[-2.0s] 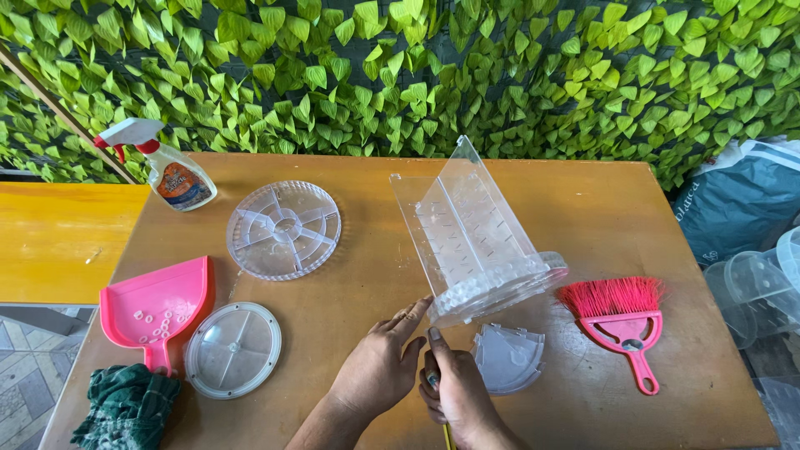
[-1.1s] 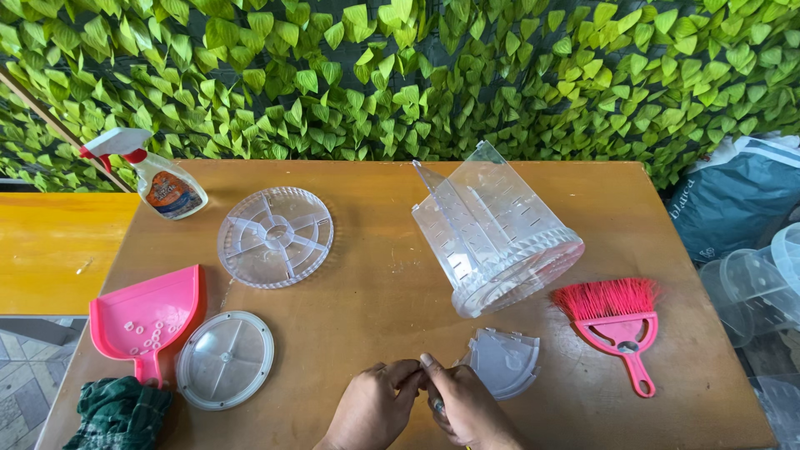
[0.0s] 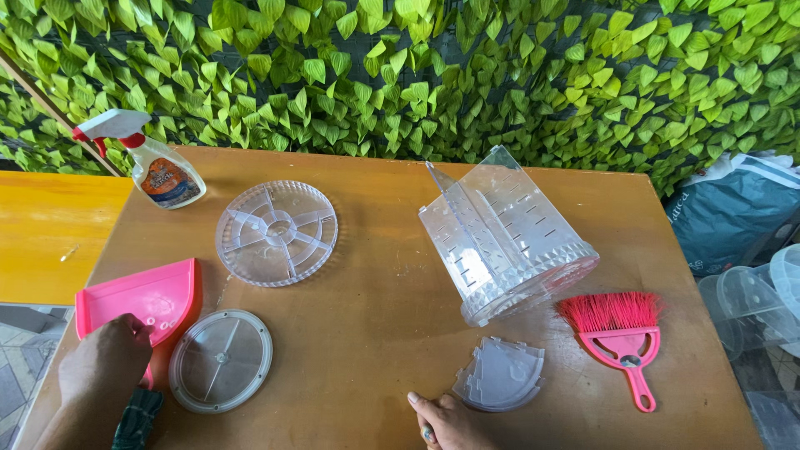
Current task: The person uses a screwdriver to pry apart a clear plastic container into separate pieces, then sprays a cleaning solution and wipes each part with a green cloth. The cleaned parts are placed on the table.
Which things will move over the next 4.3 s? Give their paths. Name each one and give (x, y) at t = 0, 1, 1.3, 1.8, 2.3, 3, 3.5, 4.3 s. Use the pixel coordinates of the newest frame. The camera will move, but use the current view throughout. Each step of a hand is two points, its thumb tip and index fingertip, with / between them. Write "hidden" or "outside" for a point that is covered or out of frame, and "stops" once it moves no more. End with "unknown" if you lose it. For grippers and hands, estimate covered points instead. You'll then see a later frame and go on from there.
yellow-handled screwdriver: (428, 434) (434, 439) (438, 443) (416, 421) (400, 394) (405, 373) (394, 344) (396, 356)
clear round base tray with concentric rings: (531, 285) (535, 288) (532, 286) (439, 308) (422, 295) (433, 286) stops
clear slotted panel with center groove: (498, 219) (506, 221) (505, 223) (412, 240) (391, 232) stops
clear slotted divider panel: (472, 222) (475, 224) (476, 222) (396, 231) (382, 218) (399, 212) stops
left hand: (146, 330)/(139, 335) (479, 351)/(457, 294) (474, 327)/(470, 313) (371, 353)/(364, 327) (366, 350)/(358, 311) (377, 338)/(371, 304) stops
right hand: (413, 396)/(434, 431) (425, 400)/(441, 437) (429, 405)/(448, 446) (419, 396)/(422, 423) (394, 365)/(396, 401) (398, 345)/(406, 379) (397, 345)/(406, 366) (396, 319)/(399, 363)

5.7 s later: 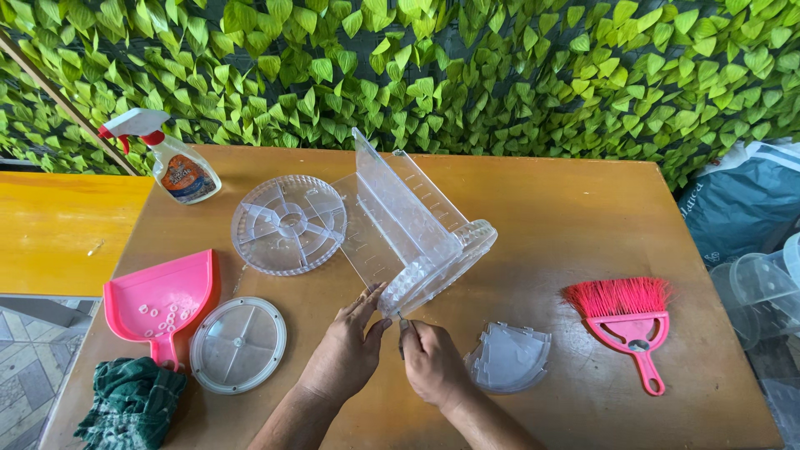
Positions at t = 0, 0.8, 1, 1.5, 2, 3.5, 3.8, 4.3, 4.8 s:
yellow-handled screwdriver: (404, 333) (400, 323) (407, 329) (422, 344) (438, 359) (426, 372) (405, 394) (400, 411) (450, 381)
clear slotted panel with center groove: (398, 219) (401, 217) (403, 220) (400, 219) (400, 221) (415, 204) stops
left hand: (385, 325)/(382, 285) (384, 322)/(385, 280) (385, 321)/(387, 280) (387, 323)/(383, 279) (389, 331)/(376, 276) (380, 287)/(357, 227) (377, 393)/(379, 344) (349, 377)/(356, 369) (152, 330)/(149, 332)
right hand: (404, 333)/(406, 343) (394, 313)/(404, 338) (394, 320)/(410, 340) (430, 303)/(443, 339) (434, 323)/(447, 363) (418, 323)/(431, 368) (384, 353)/(417, 392) (383, 381)/(409, 410) (446, 381)/(447, 382)

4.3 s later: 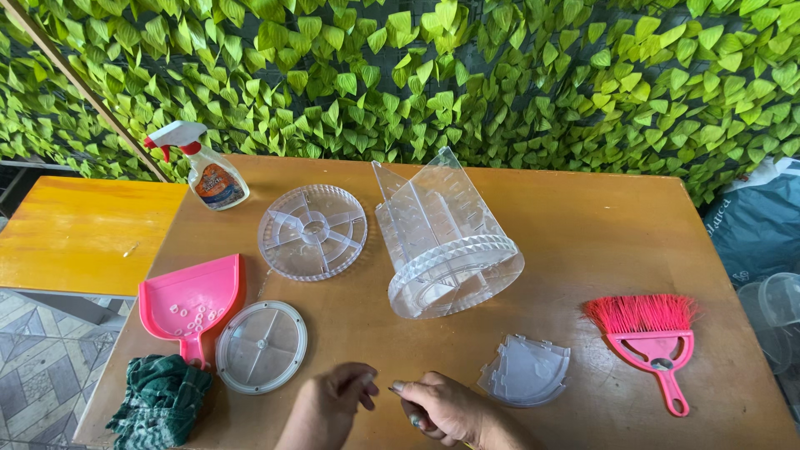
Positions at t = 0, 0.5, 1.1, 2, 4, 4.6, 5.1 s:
yellow-handled screwdriver: (416, 418) (466, 391) (485, 384) (454, 380) (500, 407) stops
clear round base tray with concentric rings: (456, 278) (456, 278) (456, 278) (456, 278) (456, 278) (452, 274) (430, 293)
clear slotted panel with center groove: (438, 210) (438, 210) (438, 210) (438, 210) (438, 210) (436, 203) (415, 222)
clear slotted divider panel: (412, 210) (412, 210) (412, 210) (412, 210) (412, 210) (405, 204) (397, 222)
green checked cloth: (159, 399) (159, 399) (159, 399) (159, 399) (472, 425) (622, 410) (620, 421)
left hand: (366, 380)/(374, 373) (180, 326)/(176, 328) (187, 317)/(177, 322) (302, 393)/(278, 361) (438, 433)/(441, 379) (397, 306)/(377, 276) (381, 323)/(375, 312)
right hand: (400, 386)/(426, 417) (462, 390)/(463, 391) (487, 390)/(492, 378) (450, 385)/(459, 383) (483, 420)/(491, 386) (614, 366)/(650, 375) (512, 226)/(501, 240)

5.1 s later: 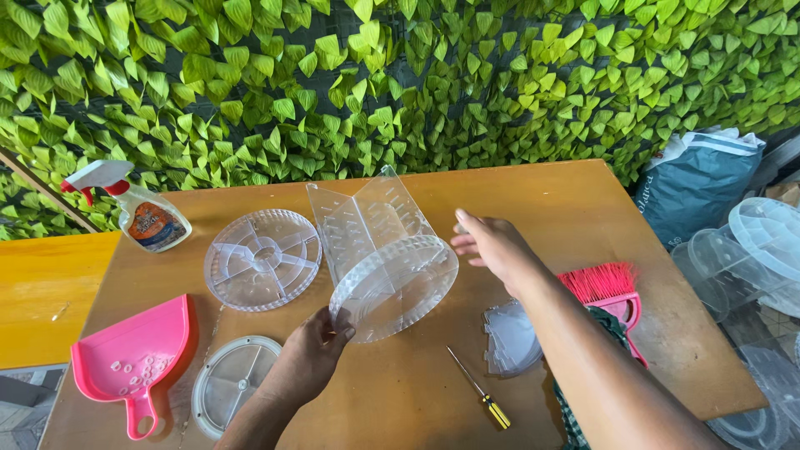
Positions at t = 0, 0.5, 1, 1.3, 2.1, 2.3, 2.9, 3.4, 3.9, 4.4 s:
clear round base tray with concentric rings: (395, 289) (404, 292) (399, 348) (395, 338) (367, 371) stops
clear slotted panel with center groove: (372, 225) (382, 226) (380, 244) (402, 223) (375, 291) (409, 259) (555, 154) (445, 216) (395, 235) (379, 242)
clear slotted divider panel: (355, 228) (367, 231) (367, 256) (387, 256) (368, 305) (370, 325) (381, 300) (399, 334) (394, 334) (392, 337)
left hand: (352, 328)/(344, 319) (347, 331)/(343, 317) (333, 369)/(336, 350) (326, 357)/(339, 335) (354, 391)/(345, 361) (355, 383)/(355, 368) (343, 376)/(346, 358) (341, 398)/(345, 376) (336, 398)/(341, 378) (332, 399)/(340, 376)
right hand: (464, 213)/(457, 230) (425, 235)/(426, 241) (436, 264)/(429, 264) (449, 277)/(444, 274) (429, 355)/(425, 354) (445, 345)/(443, 344) (549, 272)/(546, 260) (495, 233)/(488, 228) (439, 249)/(435, 246) (420, 263)/(435, 247)

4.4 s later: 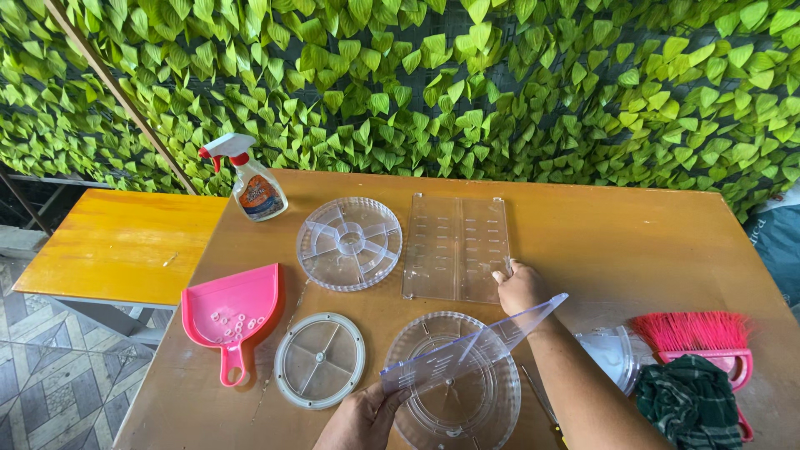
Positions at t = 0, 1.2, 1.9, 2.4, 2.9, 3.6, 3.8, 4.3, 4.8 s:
clear slotted divider panel: (471, 346) (460, 319) (486, 238) (469, 237) stops
left hand: (404, 396)/(412, 375) (391, 343)/(394, 330) (400, 384)/(378, 348) (403, 397)/(383, 361) (403, 397)/(384, 362) (348, 348)/(349, 340) (274, 262)/(266, 262) (233, 165)/(190, 131) (241, 185)/(233, 184)
right hand: (495, 275)/(512, 261) (510, 356)/(516, 350) (541, 261)/(532, 267) (513, 274)/(531, 254) (504, 275)/(520, 253) (548, 384)/(558, 368) (518, 373)/(531, 353) (321, 228)/(338, 190) (296, 223)/(312, 186)

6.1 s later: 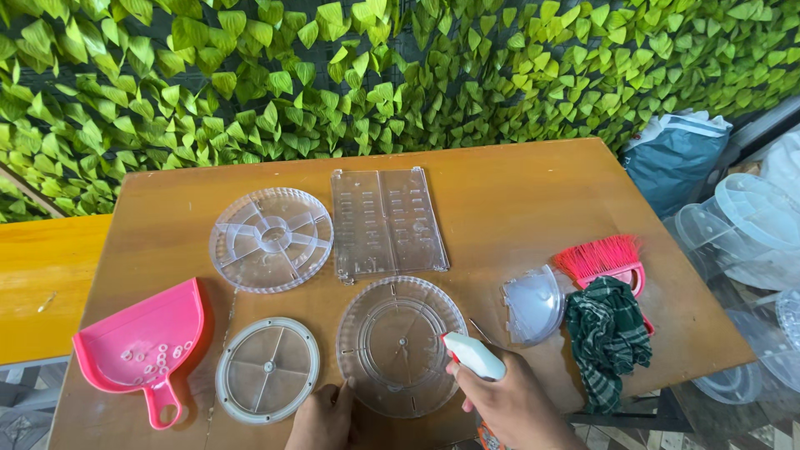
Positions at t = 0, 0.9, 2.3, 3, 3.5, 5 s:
green checked cloth: (608, 335) (608, 335) (608, 335) (608, 335) (608, 335) (576, 280)
spray bottle with white and red trigger: (488, 397) (459, 401) (561, 394) (689, 331) (640, 301) (681, 304)
left hand: (350, 380)/(346, 409) (361, 381)/(364, 413) (355, 378)/(359, 407) (354, 382)/(357, 409) (358, 378)/(360, 407) (361, 384)/(340, 356)
right hand: (456, 371)/(446, 352) (445, 393)/(446, 387) (564, 366)/(548, 330) (696, 311)/(699, 287) (644, 278)/(642, 256) (573, 291)/(597, 288)

